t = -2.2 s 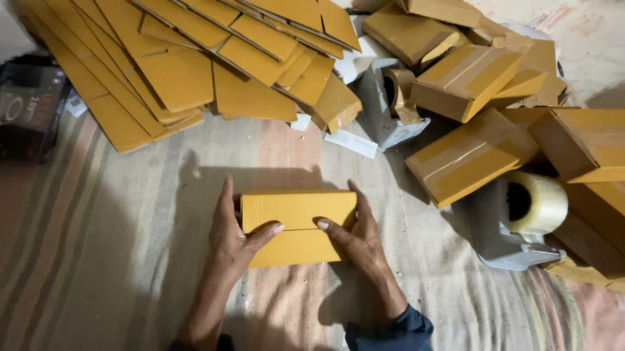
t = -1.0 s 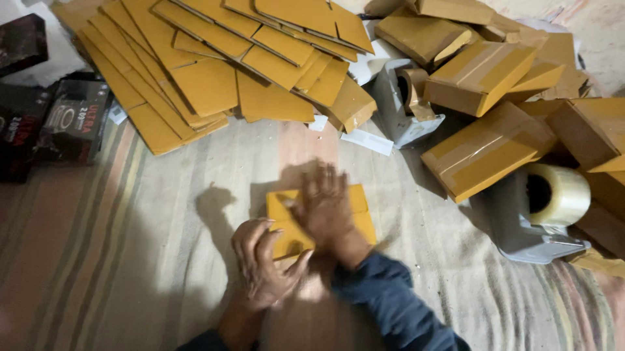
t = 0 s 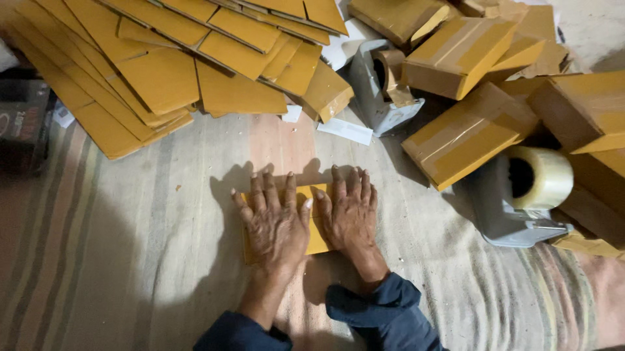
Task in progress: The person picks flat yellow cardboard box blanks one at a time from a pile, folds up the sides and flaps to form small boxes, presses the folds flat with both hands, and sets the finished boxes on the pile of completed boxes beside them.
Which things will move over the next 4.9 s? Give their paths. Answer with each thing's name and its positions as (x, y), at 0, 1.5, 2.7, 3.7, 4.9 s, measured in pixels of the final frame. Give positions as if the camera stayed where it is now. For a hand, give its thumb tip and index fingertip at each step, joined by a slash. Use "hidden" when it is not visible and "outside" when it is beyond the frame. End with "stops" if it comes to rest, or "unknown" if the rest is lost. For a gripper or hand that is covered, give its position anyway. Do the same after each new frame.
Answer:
left hand: (306, 202)/(286, 176) (305, 242)/(300, 194) (284, 206)/(258, 177) (283, 213)/(265, 185) (288, 208)/(229, 169)
right hand: (320, 192)/(339, 166) (299, 250)/(307, 183) (309, 197)/(325, 174) (301, 203)/(324, 177) (339, 179)/(342, 170)

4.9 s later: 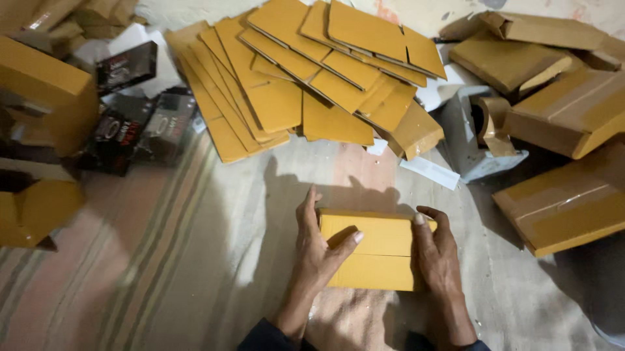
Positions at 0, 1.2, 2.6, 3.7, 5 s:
small yellow cardboard box: (371, 251) hidden hidden (165, 127) (165, 127)
yellow cardboard box blank: (385, 39) (385, 39) (376, 29) (363, 222) (375, 220)
right hand: (416, 218)/(418, 210) (377, 231)/(373, 228) (350, 255)/(348, 247) (473, 232)/(440, 220) (460, 228)/(463, 200)

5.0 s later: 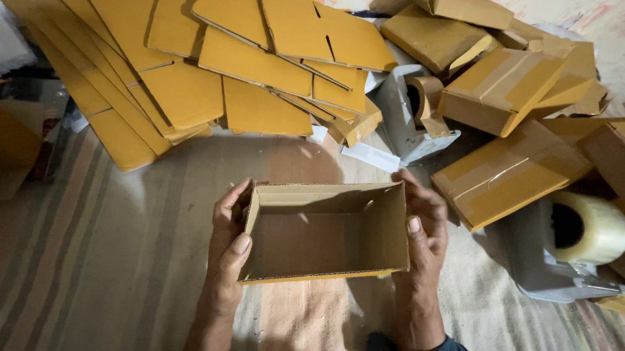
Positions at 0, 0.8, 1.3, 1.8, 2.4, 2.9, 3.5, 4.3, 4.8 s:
yellow cardboard box blank: (325, 232) (318, 236) (316, 237) (324, 229) (334, 243) (331, 242) (323, 240) (318, 249) (319, 250)
left hand: (245, 237)/(246, 181) (253, 240)/(255, 187) (252, 273)/(268, 195) (284, 251)/(280, 189) (295, 246)/(289, 200) (303, 282)/(287, 200) (292, 257)/(279, 204) (282, 236)/(291, 204) (288, 235)/(291, 199)
right hand: (411, 221)/(408, 188) (386, 225)/(388, 202) (362, 276)/(371, 197) (384, 231)/(390, 203) (353, 301)/(349, 282) (430, 223)/(420, 220) (378, 239)/(382, 215) (321, 238)/(351, 188) (320, 230)/(339, 186)

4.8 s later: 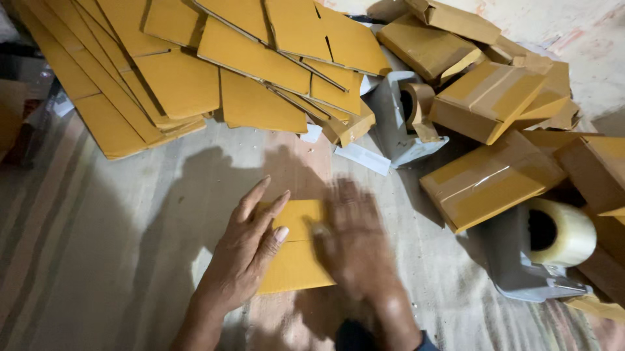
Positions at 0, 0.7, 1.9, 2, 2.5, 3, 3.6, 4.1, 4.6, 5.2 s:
left hand: (281, 230)/(284, 195) (299, 234)/(281, 201) (308, 228)/(308, 202) (291, 220)/(289, 205) (314, 233)/(308, 195) (304, 239)/(300, 198) (332, 296)/(311, 208) (309, 288)/(297, 198) (305, 287)/(299, 203) (309, 287)/(304, 201)
right hand: (312, 227)/(332, 185) (321, 221)/(334, 182) (327, 218)/(327, 202) (338, 210)/(341, 203) (346, 214)/(350, 188) (336, 224)/(352, 185) (348, 220)/(361, 180) (308, 270)/(328, 198) (306, 289)/(328, 203) (311, 280)/(337, 202)

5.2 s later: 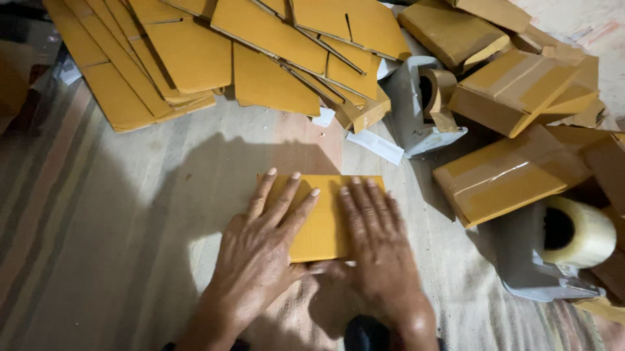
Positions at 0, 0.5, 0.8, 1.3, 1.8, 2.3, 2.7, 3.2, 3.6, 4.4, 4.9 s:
yellow cardboard box blank: (320, 218) (322, 221) (321, 224) (324, 225) (321, 226) (319, 230) (320, 232) (319, 234) (317, 237) (323, 182) (317, 189)
left hand: (314, 273)/(314, 186) (314, 270)/(318, 191) (303, 269)/(316, 194) (312, 275)/(308, 188) (318, 233)/(301, 188) (320, 221)/(302, 180) (313, 219)/(299, 181) (311, 216)/(294, 187) (311, 215)/(292, 192) (307, 222)/(242, 134) (271, 184)/(263, 141)
right hand: (317, 266)/(348, 189) (310, 263)/(341, 191) (323, 230)/(355, 182) (322, 230)/(342, 184) (334, 222)/(349, 183) (340, 207)/(353, 182) (349, 206)/(360, 180) (342, 207)/(363, 187) (342, 207)/(360, 189) (343, 205)/(383, 164) (347, 200)/(383, 165)

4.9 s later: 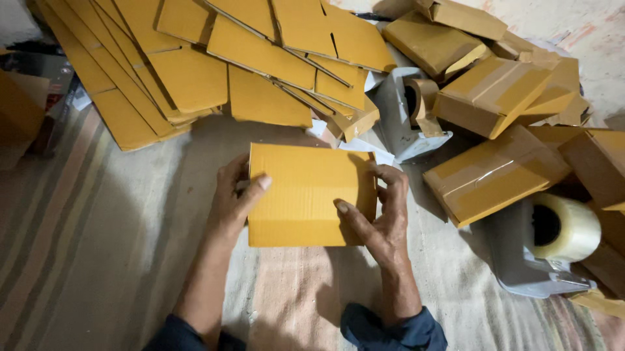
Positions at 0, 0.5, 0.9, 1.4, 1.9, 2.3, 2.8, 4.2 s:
yellow cardboard box blank: (311, 196) (318, 205) (327, 197) (335, 230) (339, 244) (336, 243) (338, 237) (331, 250)
left hand: (267, 193)/(260, 154) (291, 246)/(264, 158) (276, 250)/(258, 157) (274, 287)/(270, 189) (293, 216)/(278, 186) (276, 306)/(266, 191) (284, 299)/(276, 187) (281, 249)/(282, 207)
right hand: (340, 205)/(373, 170) (351, 231)/(376, 166) (356, 242)/(396, 162) (391, 255)/(390, 176) (422, 246)/(404, 224) (425, 254)/(396, 239) (413, 237)/(389, 195) (354, 293)/(360, 222)

